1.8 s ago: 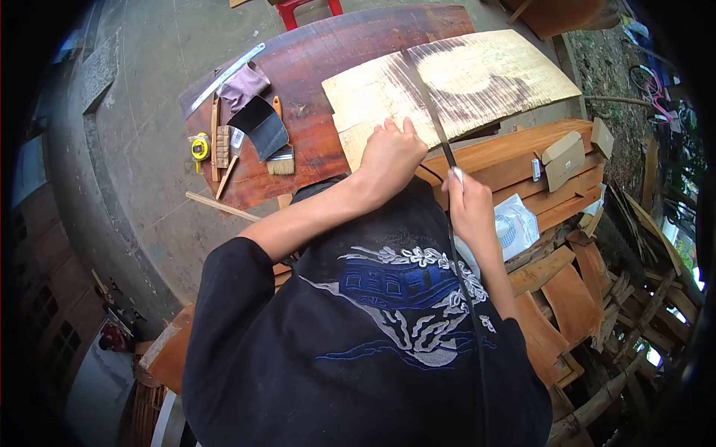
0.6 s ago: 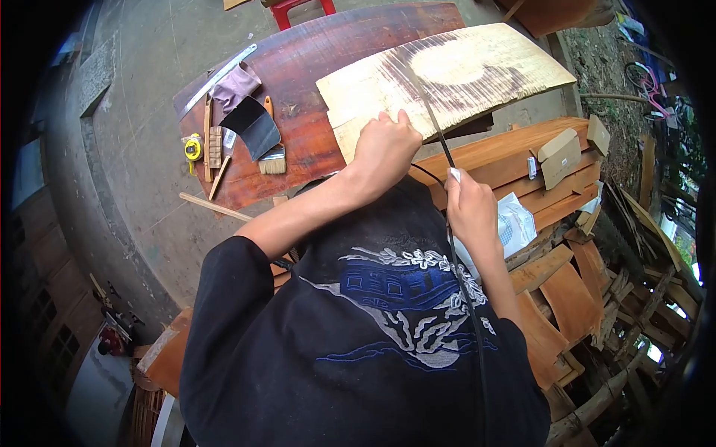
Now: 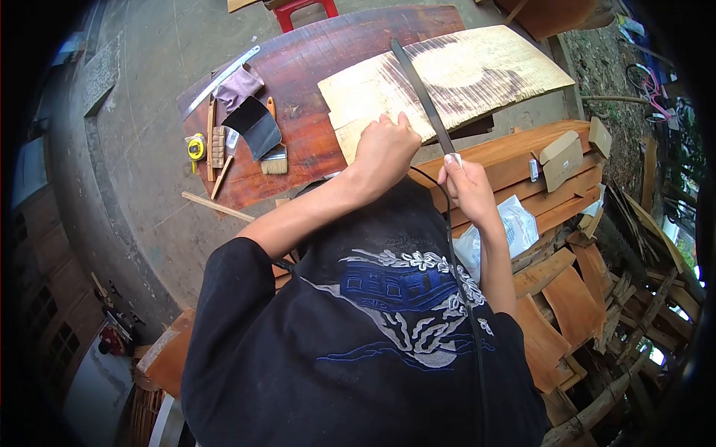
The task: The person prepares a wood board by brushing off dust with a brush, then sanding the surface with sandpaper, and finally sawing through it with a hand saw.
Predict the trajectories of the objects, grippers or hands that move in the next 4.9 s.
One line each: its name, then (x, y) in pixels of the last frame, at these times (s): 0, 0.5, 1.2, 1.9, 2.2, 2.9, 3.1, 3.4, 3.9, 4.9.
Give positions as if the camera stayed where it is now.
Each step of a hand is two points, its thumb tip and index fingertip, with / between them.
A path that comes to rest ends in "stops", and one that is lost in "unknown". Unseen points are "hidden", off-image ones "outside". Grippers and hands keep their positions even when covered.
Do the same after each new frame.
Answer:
long saw blade with white wrapped handle: (425, 101) (426, 103) (424, 98) (432, 91) (431, 94) (433, 100) (429, 87) (433, 83) (432, 79) (441, 100)
right hand: (448, 158)/(443, 183) (451, 157)/(449, 181) (442, 158)/(438, 182) (455, 156)/(450, 177) (454, 158)/(450, 179) (453, 158)/(450, 177) (448, 147)/(447, 168) (449, 149)/(446, 170) (450, 141)/(446, 164) (456, 163)/(451, 183)

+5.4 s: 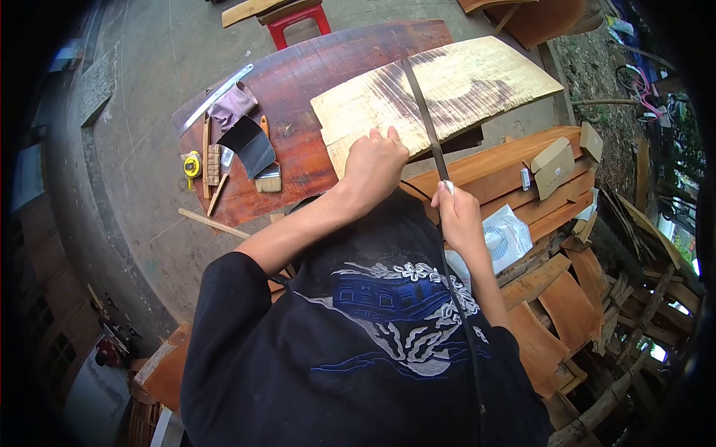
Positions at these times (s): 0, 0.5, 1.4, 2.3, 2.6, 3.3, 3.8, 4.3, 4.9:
long saw blade with white wrapped handle: (427, 120) (427, 111) (414, 113) (415, 101) (411, 96) (420, 112) (423, 116) (427, 122) (417, 100)
left hand: (387, 156)/(387, 140) (390, 160)/(389, 137) (383, 165)/(386, 137) (384, 161)/(385, 140) (384, 158)/(384, 135) (389, 160)/(391, 133) (383, 150)/(385, 125) (390, 157)/(390, 132) (389, 162)/(391, 137)
right hand: (442, 181)/(438, 203) (440, 174)/(437, 196) (442, 161)/(444, 186) (433, 157)/(430, 179) (431, 160)/(430, 180) (440, 173)/(442, 182) (441, 178)/(441, 194) (442, 183)/(443, 189) (439, 169)/(440, 182)

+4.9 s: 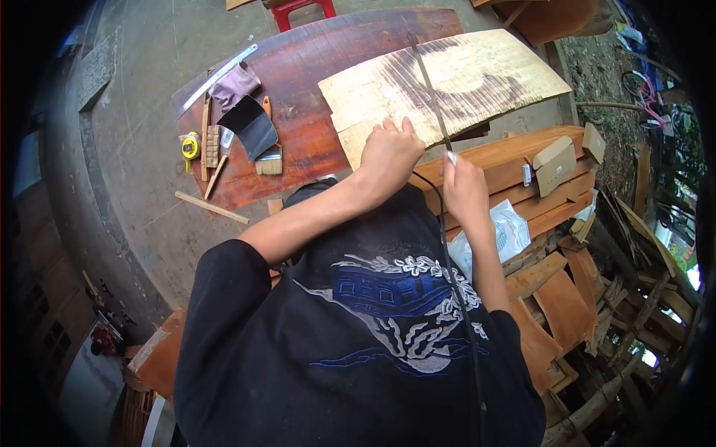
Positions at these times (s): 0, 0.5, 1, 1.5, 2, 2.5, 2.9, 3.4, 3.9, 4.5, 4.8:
long saw blade with white wrapped handle: (430, 87) (434, 107) (433, 107) (432, 103) (437, 110) (441, 98) (434, 97) (425, 93) (442, 60) (420, 58) (467, 44)
left hand: (398, 149)/(401, 123) (394, 139)/(396, 116) (393, 142)/(395, 125) (391, 145)/(396, 123) (392, 142)/(395, 121) (396, 139)/(395, 117) (394, 142)/(394, 119) (391, 141)/(393, 123) (391, 142)/(391, 117) (388, 141)/(387, 121) (384, 136)/(386, 114)
right hand: (449, 158)/(449, 172) (452, 171)/(451, 187) (449, 170)/(447, 185) (458, 164)/(452, 188) (453, 166)/(446, 190) (458, 163)/(450, 184) (452, 159)/(445, 179) (447, 149)/(441, 174) (430, 134)/(444, 140) (432, 125)/(432, 125) (483, 101)/(479, 113)

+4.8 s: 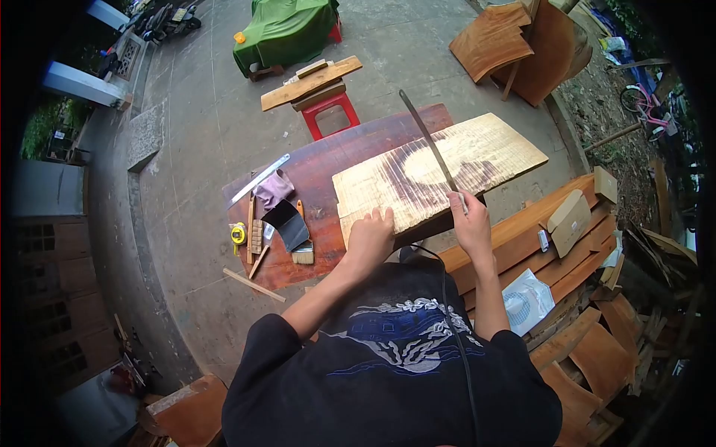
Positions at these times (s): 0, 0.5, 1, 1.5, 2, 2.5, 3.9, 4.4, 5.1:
long saw blade with white wrapped handle: (434, 148) (449, 152) (441, 153) (424, 156) (414, 159) (349, 180) (279, 219) (282, 217) (286, 220)
pale wood board with dark ring mark: (437, 174) (437, 159) (424, 173) (417, 175) (411, 178) stops
paintbrush with orange handle: (302, 244) (302, 244) (302, 244) (302, 244) (302, 244) (302, 244) (302, 244) (303, 228) (312, 236)
left hand: (385, 232)/(385, 214) (389, 220)/(386, 200) (361, 225)/(364, 205) (356, 225)/(358, 206) (362, 235)/(367, 210) (363, 222)/(364, 216) (288, 253)/(279, 245) (290, 252)/(282, 243) (297, 248)/(290, 245)
right hand: (451, 192)/(453, 202) (463, 210)/(460, 217) (454, 204)/(454, 210) (441, 205)/(442, 210) (434, 208)/(435, 212) (383, 217)/(383, 213) (308, 220)/(300, 204) (313, 223)/(306, 208) (309, 240)/(312, 235)

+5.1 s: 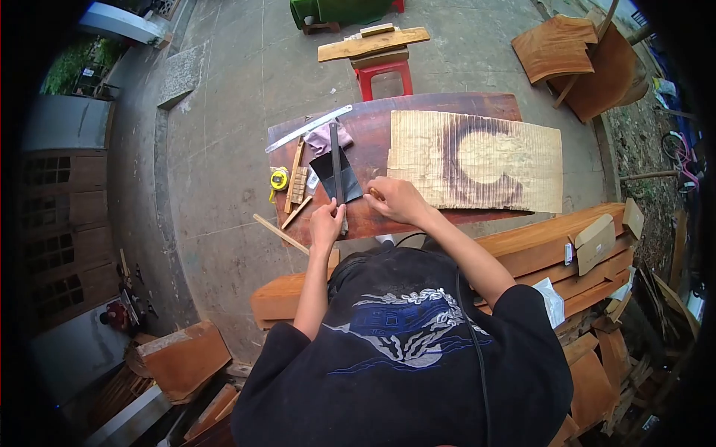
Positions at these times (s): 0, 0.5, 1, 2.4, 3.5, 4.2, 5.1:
paintbrush with orange handle: (371, 194) (484, 213) (507, 212) (504, 160) (513, 139) (533, 137) (504, 185)
left hand: (344, 205)/(335, 201) (349, 210)/(336, 210) (361, 201)/(350, 184) unknown
right hand: (368, 198)/(372, 193) (493, 207)/(491, 207) (504, 212)/(505, 209) (512, 156)/(509, 154) (521, 135)/(518, 138) (532, 130)/(531, 130) (514, 179)/(513, 179)

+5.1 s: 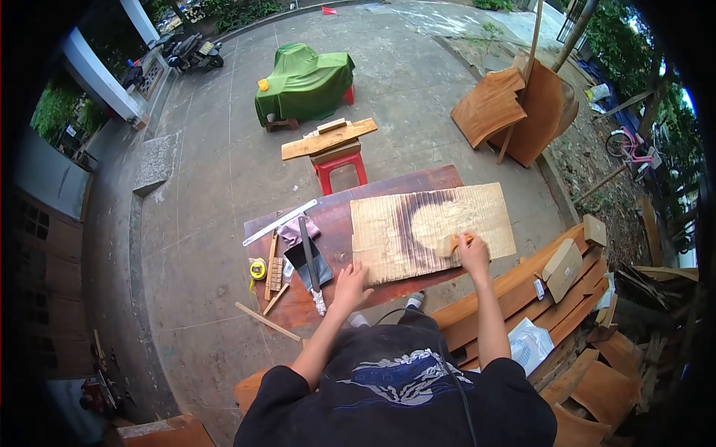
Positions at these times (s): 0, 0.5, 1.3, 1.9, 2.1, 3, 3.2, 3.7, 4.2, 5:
paintbrush with orange handle: (454, 242) (466, 258) (410, 240) (396, 200) (421, 181) (355, 187) (408, 172) (351, 175) (391, 187) (506, 188)
left hand: (369, 292)/(365, 266) (369, 296)/(365, 265) (375, 281)/(367, 268) (373, 272)/(364, 262) (373, 272)/(364, 263) (373, 273)/(361, 259) (373, 275)/(362, 263) (372, 279)/(364, 267) stops
right hand: (462, 235)/(461, 236) (475, 254)/(473, 254) (410, 253)/(408, 248) (399, 208)/(399, 206) (420, 173)/(419, 177) (364, 184)/(363, 184) (398, 159)/(399, 160) (345, 172)/(348, 169) (394, 176)/(394, 179) (504, 179)/(503, 182)

